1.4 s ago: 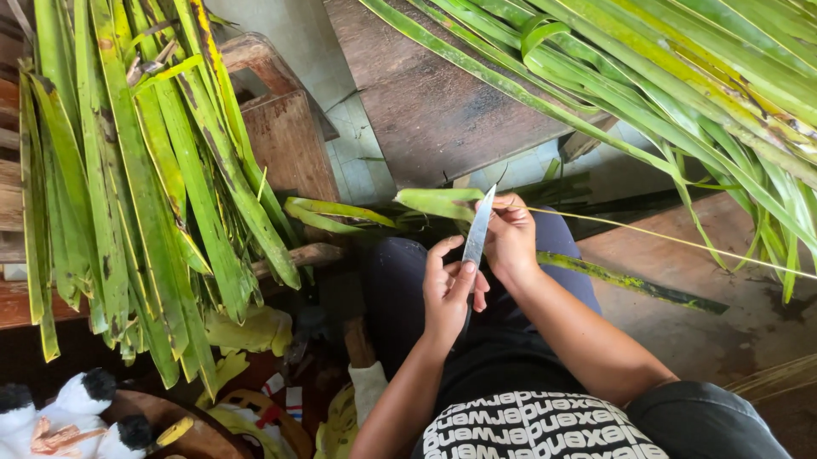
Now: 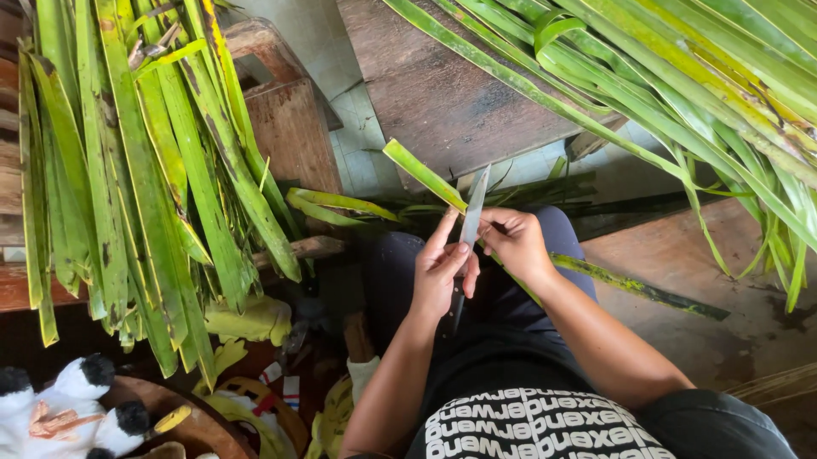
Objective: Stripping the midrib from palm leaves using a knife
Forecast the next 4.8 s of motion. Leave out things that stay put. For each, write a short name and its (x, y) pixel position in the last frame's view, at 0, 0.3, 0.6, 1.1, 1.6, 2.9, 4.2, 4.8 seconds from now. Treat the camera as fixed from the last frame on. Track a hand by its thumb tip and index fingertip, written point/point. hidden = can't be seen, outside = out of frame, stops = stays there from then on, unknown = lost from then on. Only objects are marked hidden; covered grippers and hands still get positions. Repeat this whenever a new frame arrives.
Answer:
black-handled knife: (467, 245) (463, 247) (454, 244) (466, 248) (453, 243) (459, 242) (457, 244) (443, 234)
green palm leaf with midrib: (483, 232) (480, 227) (470, 228) (482, 234) (475, 238) (480, 240) (488, 245) (485, 250)
left hand: (466, 246)/(454, 206) (462, 244)/(452, 209) (451, 237)/(442, 207) (466, 243)/(452, 204) (453, 238)/(442, 207) (459, 237)/(448, 204) (461, 236)/(445, 199) (444, 225)/(411, 187)
right hand: (477, 227)/(468, 220) (476, 227)/(468, 223) (474, 230)/(466, 225) (473, 223)/(469, 218) (465, 226)/(463, 220) (473, 225)/(474, 224) (477, 233)/(473, 217) (482, 244)/(481, 231)

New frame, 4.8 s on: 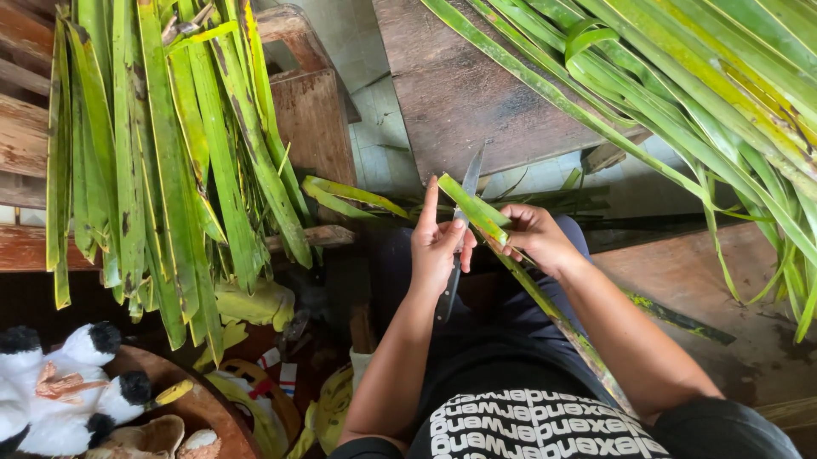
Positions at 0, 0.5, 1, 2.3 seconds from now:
left hand: (462, 221)/(431, 180) (472, 223)/(444, 183) stops
right hand: (496, 242)/(496, 229) (488, 226)/(480, 210) (484, 216)/(478, 202) (483, 212)/(480, 204)

